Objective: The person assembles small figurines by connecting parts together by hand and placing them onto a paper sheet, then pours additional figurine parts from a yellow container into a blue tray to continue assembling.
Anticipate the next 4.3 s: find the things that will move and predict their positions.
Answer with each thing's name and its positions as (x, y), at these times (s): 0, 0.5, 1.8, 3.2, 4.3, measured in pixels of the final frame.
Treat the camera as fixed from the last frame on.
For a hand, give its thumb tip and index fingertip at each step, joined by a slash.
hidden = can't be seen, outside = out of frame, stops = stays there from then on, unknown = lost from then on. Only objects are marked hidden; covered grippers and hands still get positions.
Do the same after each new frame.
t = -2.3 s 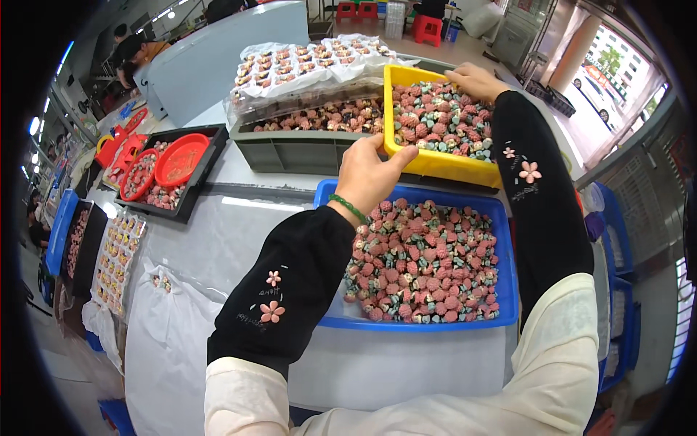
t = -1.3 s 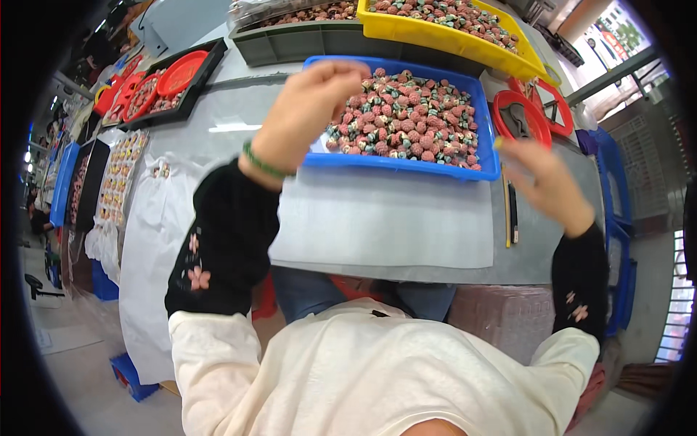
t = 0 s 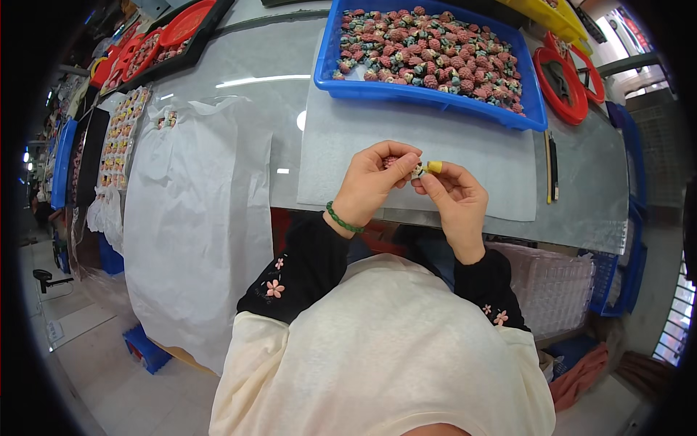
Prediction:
small pink and teal figurine: (417, 170) (420, 166) (168, 123) hidden (186, 117)
left hand: (414, 157)/(418, 154) (406, 162)/(416, 141) (174, 123)/(168, 117) (210, 79)/(211, 61) (401, 146)/(411, 131)
right hand: (423, 184)/(427, 163) (426, 183)/(447, 150) (273, 186)/(265, 149) (413, 56)/(408, 37) (422, 164)/(430, 138)

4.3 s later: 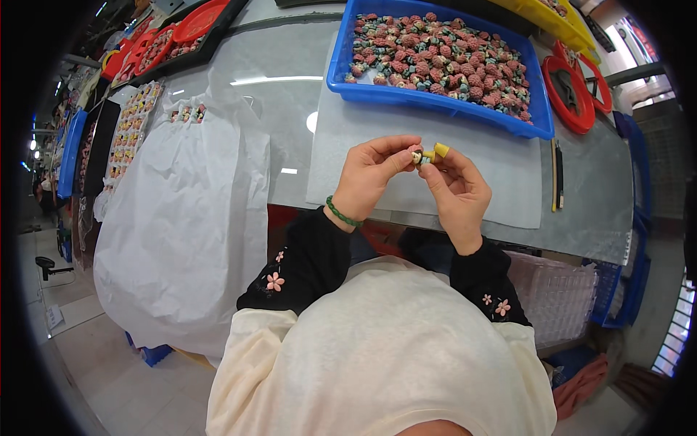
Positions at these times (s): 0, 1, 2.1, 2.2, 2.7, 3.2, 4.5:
small pink and teal figurine: (423, 157) (382, 152) (393, 151) (394, 151) hidden hidden hidden
small pink and teal figurine: hidden (424, 54) (414, 151) (416, 153) (405, 152) (138, 62) hidden
left hand: (408, 152)/(418, 138) (384, 130)/(397, 123) (405, 151)/(407, 135) (403, 149)/(407, 132) (400, 147)/(402, 127) (159, 65)/(151, 52) (236, 118)/(215, 106)
right hand: (427, 169)/(435, 145) (426, 63)/(419, 50) (423, 171)/(445, 137) (423, 170)/(443, 138) (413, 144)/(412, 137) (301, 145)/(293, 110) (274, 170)/(268, 133)

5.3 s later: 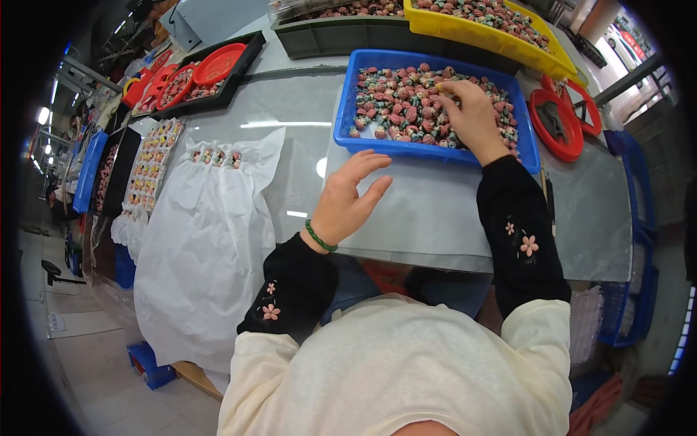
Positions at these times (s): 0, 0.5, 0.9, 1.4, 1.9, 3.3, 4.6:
small pink and teal figurine: (444, 98) (421, 195) (418, 194) (403, 197) hidden hidden hidden
small pink and teal figurine: hidden hidden hidden (440, 107) (419, 187) (246, 125) (263, 141)
left hand: (386, 180)/(385, 159) (414, 189)/(419, 181) (408, 192)/(416, 178) (400, 180)/(410, 176) (411, 180)/(417, 183) (262, 121)/(251, 107) (310, 131)/(287, 108)
right hand: (442, 101)/(441, 92) (427, 204)/(442, 180) (420, 210)/(439, 186) (444, 108)/(446, 96) (425, 198)/(437, 175) (409, 188)/(406, 174) (478, 159)/(485, 138)

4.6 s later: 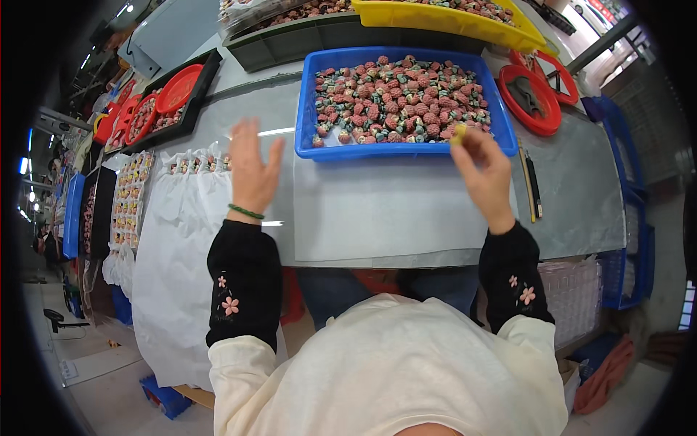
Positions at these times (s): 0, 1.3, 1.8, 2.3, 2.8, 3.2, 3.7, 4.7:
handful of pink and teal figurines: hidden hidden hidden hidden hidden hidden (411, 77) (432, 49)
left hand: (275, 144)/(249, 124) (309, 87)/(304, 85) (379, 87)/(362, 67) (456, 251)/(466, 214) (452, 274)/(463, 238) (404, 101)/(370, 56) (426, 103)/(394, 53) (441, 48)/(429, 40)
right hand: (453, 151)/(459, 127) (490, 86)/(490, 72) (457, 77)/(464, 62) (449, 131)/(441, 117) (447, 131)/(441, 117) (434, 80)/(452, 59) (403, 73)/(428, 57) (453, 40)/(435, 45)

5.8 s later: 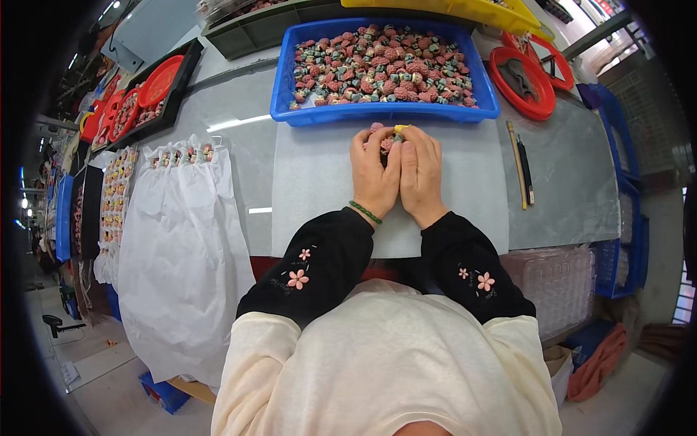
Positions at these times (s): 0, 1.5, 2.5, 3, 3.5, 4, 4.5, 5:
handful of pink and teal figurines: hidden hidden (403, 67) (396, 44) (405, 32) (366, 148) (378, 149) (381, 156)
left hand: (398, 147)/(391, 131) (415, 103)/(377, 60) (424, 90)/(382, 43) (405, 38)/(383, 37) (399, 23)/(391, 20) (352, 148)/(347, 131) (379, 163)/(368, 135) (402, 226)/(407, 170)
right hand: (409, 146)/(404, 131) (388, 66)/(413, 50) (395, 57)/(412, 48) (409, 30)/(401, 40) (414, 24)/(413, 18) (370, 151)/(378, 127) (391, 141)/(399, 124) (419, 143)/(426, 126)

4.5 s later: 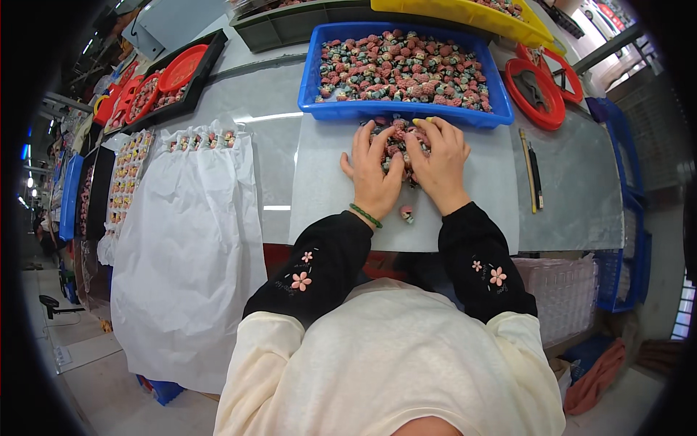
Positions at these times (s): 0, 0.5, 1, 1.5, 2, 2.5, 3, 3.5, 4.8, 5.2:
handful of pink and teal figurines: (396, 147) (399, 154) (398, 151) (411, 160) stops
handful of pink and teal figurines: hidden hidden hidden (408, 85) (418, 80) (422, 75) (431, 73) (456, 69) (424, 152) (433, 154)
left hand: (400, 159)/(391, 132) (419, 220)/(427, 166) (422, 195)/(419, 149) (394, 87)/(385, 87) (400, 83)/(398, 84) (418, 65)/(413, 72) (424, 58)/(418, 76) (457, 56)/(449, 60) (404, 195)/(374, 144) (372, 186)/(356, 154)
right hand: (412, 139)/(420, 123) (439, 142)/(446, 126) (438, 110)/(457, 81) (408, 97)/(413, 72) (404, 86)/(417, 69) (413, 78)/(423, 68) (419, 74)/(435, 70) (444, 62)/(454, 54) (449, 133)/(458, 120) (463, 203)/(475, 182)

